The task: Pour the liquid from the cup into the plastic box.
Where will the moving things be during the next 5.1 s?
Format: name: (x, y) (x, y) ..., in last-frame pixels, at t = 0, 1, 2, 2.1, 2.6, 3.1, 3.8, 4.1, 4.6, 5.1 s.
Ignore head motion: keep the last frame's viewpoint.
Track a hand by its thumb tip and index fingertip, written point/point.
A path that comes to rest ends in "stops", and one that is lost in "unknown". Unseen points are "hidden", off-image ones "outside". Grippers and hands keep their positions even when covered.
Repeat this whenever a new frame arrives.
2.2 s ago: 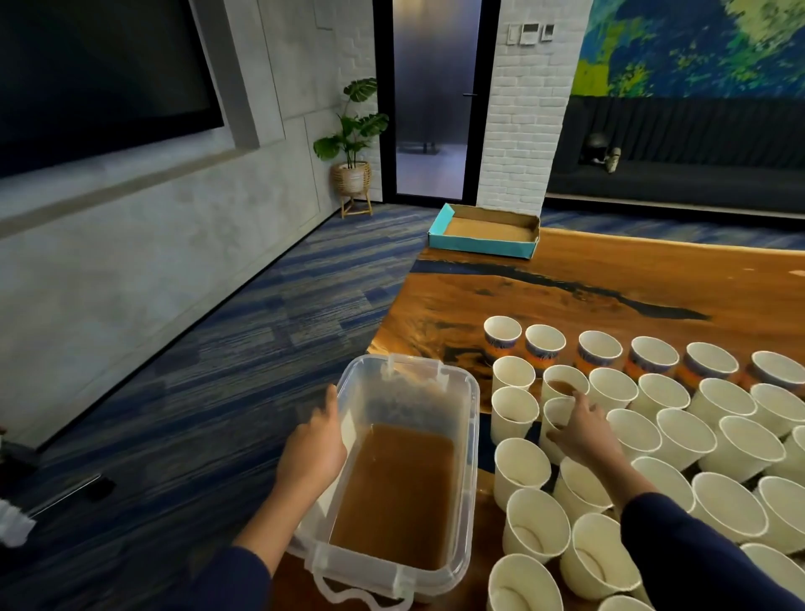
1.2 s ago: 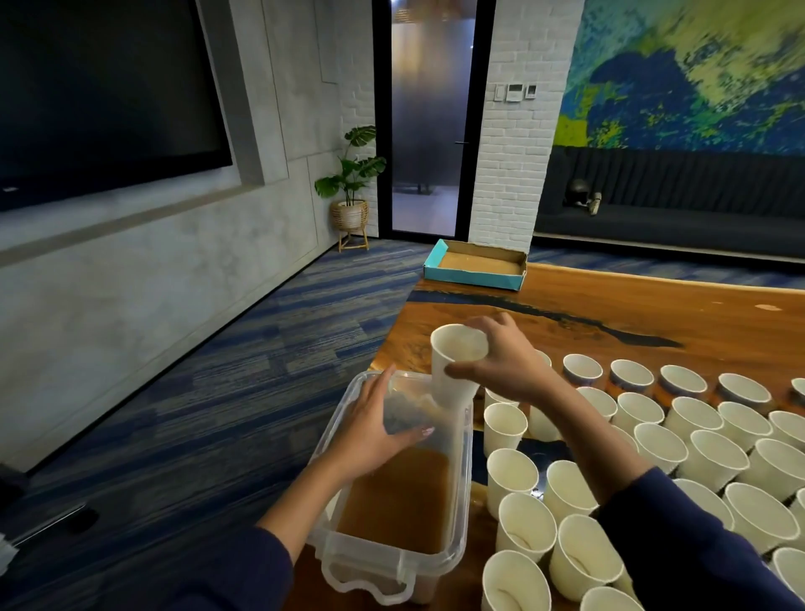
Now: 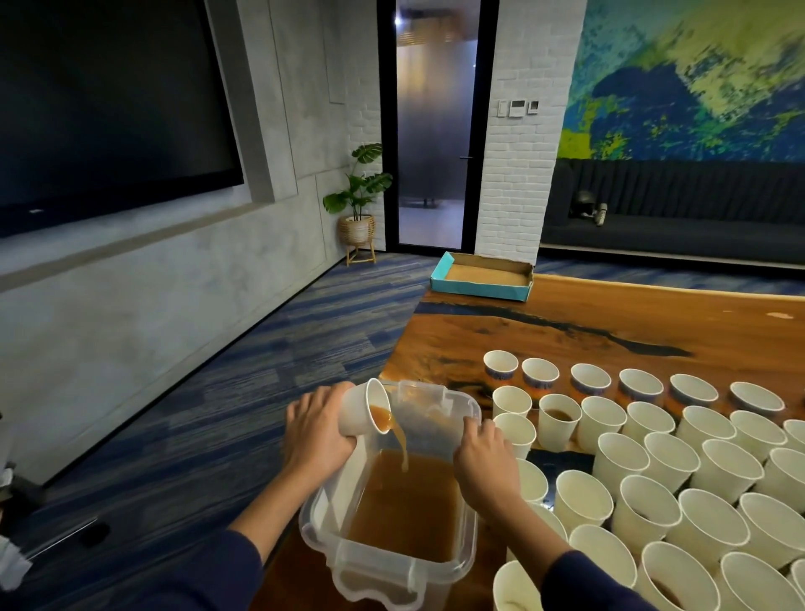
white paper cup: (362, 408) (367, 409) (384, 411) (387, 410) (394, 405) (404, 420) (455, 373) (558, 382) (553, 452) (566, 461)
left hand: (352, 427)/(350, 375) (350, 426)/(360, 376) (359, 410)/(392, 368) (361, 406)/(397, 367) (364, 403)/(409, 373) (373, 444)/(399, 389) (426, 426)/(408, 373) (361, 429)/(344, 397) (353, 429)/(345, 403) (353, 427)/(346, 406)
right hand: (458, 441)/(465, 404) (454, 445)/(457, 414) (454, 446)/(455, 416) (452, 446)/(454, 415) (450, 448)/(452, 418) (453, 445)/(455, 411) (442, 387)/(460, 334) (535, 384)/(576, 355) (528, 455)/(568, 427) (493, 436)/(537, 398)

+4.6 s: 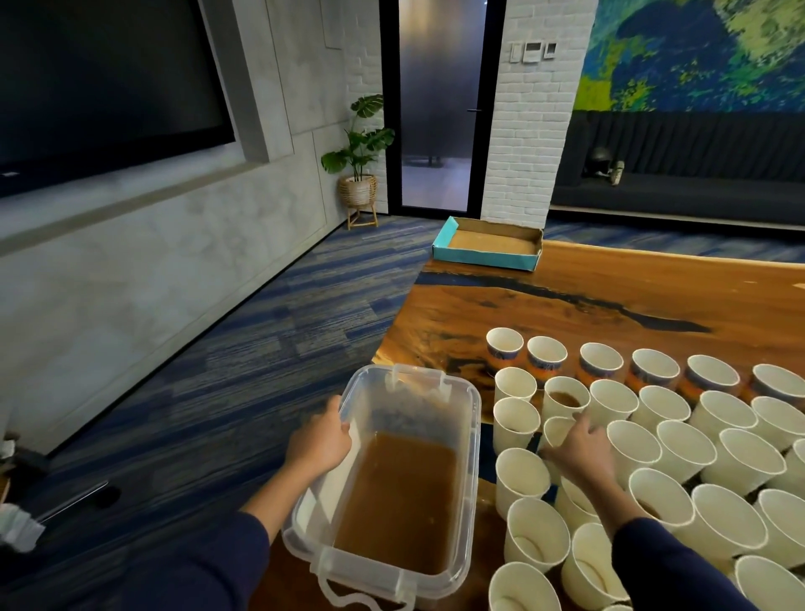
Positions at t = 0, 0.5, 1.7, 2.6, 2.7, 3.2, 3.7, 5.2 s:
white paper cup: (514, 423) (511, 422) (456, 357) (361, 378) (359, 379) (362, 382) (369, 385) (384, 404)
left hand: (343, 417)/(336, 388) (343, 416)/(337, 393) (447, 400)/(415, 338) (351, 398)/(346, 344) (347, 398)/(347, 344) (340, 391)/(353, 336) (320, 426)/(352, 366) (328, 414)/(382, 384)
right hand: (531, 444)/(575, 414) (494, 423)/(543, 383) (436, 345)/(470, 284) (447, 431)/(471, 381) (444, 429)/(471, 378) (447, 426)/(470, 380) (446, 425)/(461, 384) (444, 429)/(449, 404)

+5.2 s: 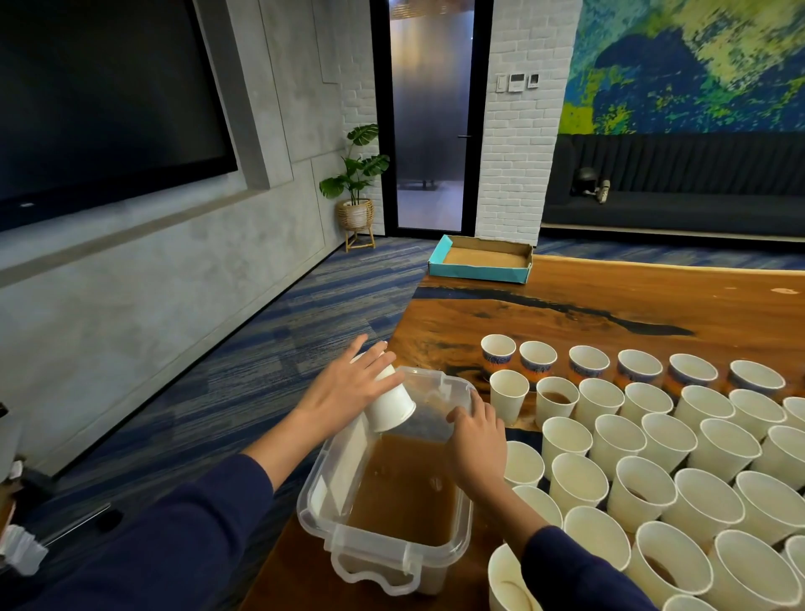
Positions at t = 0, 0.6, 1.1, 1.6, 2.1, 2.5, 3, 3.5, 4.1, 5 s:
white paper cup: (386, 399) (414, 385) (521, 364) (509, 422) (518, 424) stops
white paper cup: (508, 394) (508, 394) (508, 394) (508, 394) (508, 394) (503, 388) (502, 362) (479, 312) (410, 358) (384, 378)
left hand: (334, 411)/(384, 382) (413, 412)/(405, 362) (361, 404)/(338, 361) (361, 409)/(358, 392) (367, 400)/(365, 383) (369, 400)/(369, 385) (368, 399)/(365, 382) (428, 382)/(397, 338) (420, 392)/(399, 338) (364, 390)/(384, 342)
right hand: (442, 423)/(446, 401) (406, 387)/(437, 340) (505, 363)/(548, 329) (491, 424)/(524, 389) (497, 387)/(525, 358) (488, 394)/(515, 365) (492, 363)/(519, 337) (467, 310)/(488, 267) (428, 340)/(441, 313) (469, 418)/(486, 376)

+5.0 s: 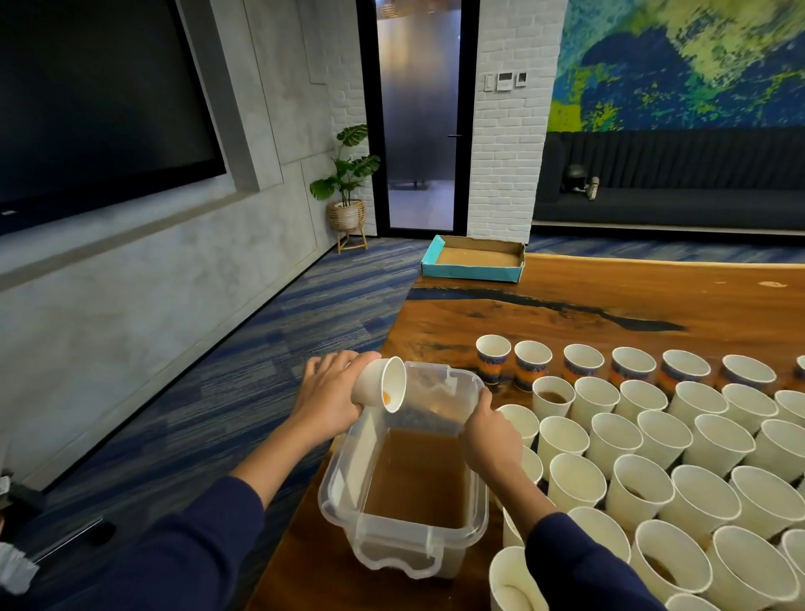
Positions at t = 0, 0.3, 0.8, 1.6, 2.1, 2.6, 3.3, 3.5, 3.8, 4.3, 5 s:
white paper cup: (380, 384) (379, 387) (384, 384) (393, 387) (395, 404) (398, 395) (433, 359) (442, 343) (501, 320) (497, 384) (502, 390)
left hand: (360, 397)/(378, 347) (356, 398)/(381, 348) (358, 386)/(391, 342) (358, 392)/(403, 352) (351, 420)/(401, 377) (343, 416)/(395, 376) (446, 388)/(423, 341) (451, 365)/(431, 329) (385, 372)/(364, 352) (373, 385)/(363, 367) (374, 385)/(365, 366)
right hand: (466, 422)/(482, 379) (468, 424)/(482, 380) (469, 424)/(483, 379) (466, 420)/(482, 380) (467, 423)/(483, 379) (469, 421)/(486, 378) (425, 349)/(447, 296) (443, 337)/(453, 297) (493, 322)/(520, 285) (485, 396)/(502, 362) (534, 406)/(539, 372)

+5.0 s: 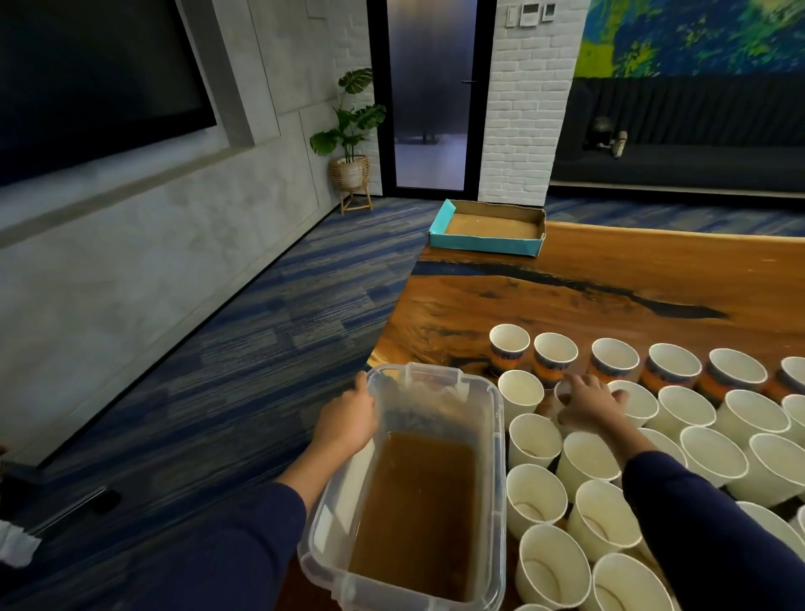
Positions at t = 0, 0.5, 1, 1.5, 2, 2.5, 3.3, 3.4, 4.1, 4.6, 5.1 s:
white paper cup: (567, 402) (572, 398) (554, 317) (413, 395) (376, 442) (361, 421) (369, 405) (373, 402) (401, 418) (410, 443) (412, 428)
left hand: (370, 391)/(360, 367) (370, 391)/(361, 367) (419, 375)/(398, 329) (459, 424)/(422, 353) (407, 466)/(376, 402) (361, 440)/(359, 378) (353, 416)/(376, 361) (346, 420)/(377, 366) (355, 416)/(415, 396) (365, 420)/(428, 409) (361, 423)/(431, 402)
right hand: (556, 414)/(563, 373) (561, 398)/(570, 363) (538, 309)/(546, 262) (402, 386)/(387, 323) (458, 402)/(486, 376) (482, 446)/(499, 397) (481, 446)/(500, 392) (480, 447)/(502, 392) (468, 453)/(499, 392) (480, 454)/(502, 393) (474, 449)/(502, 393)

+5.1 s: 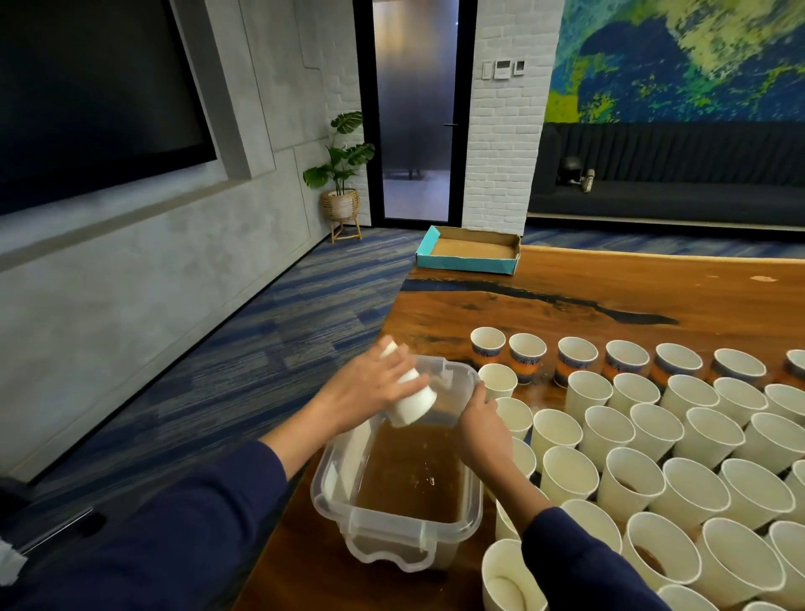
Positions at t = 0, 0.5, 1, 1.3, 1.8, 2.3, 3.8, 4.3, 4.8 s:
white paper cup: (405, 389) (400, 371) (487, 322) (545, 358) (530, 387) stops
orange and blue patterned paper cup: (526, 357) (526, 357) (526, 357) (526, 357) (526, 357) (523, 353) (428, 319) (375, 351) (370, 364)
left hand: (362, 395)/(420, 373) (411, 394)/(389, 347) (415, 358)/(401, 331) (376, 382)/(380, 348) (371, 371)/(377, 336) (374, 361)/(377, 327) (451, 347)/(422, 308) (379, 371)/(359, 328) (362, 382)/(361, 332)
right hand: (458, 424)/(480, 375) (438, 359)/(458, 337) (474, 321)/(506, 284) (524, 350)/(559, 329) (510, 390)/(541, 364) (508, 351)/(535, 331) (416, 317)/(428, 263) (459, 385)/(472, 358) (457, 394)/(473, 357)

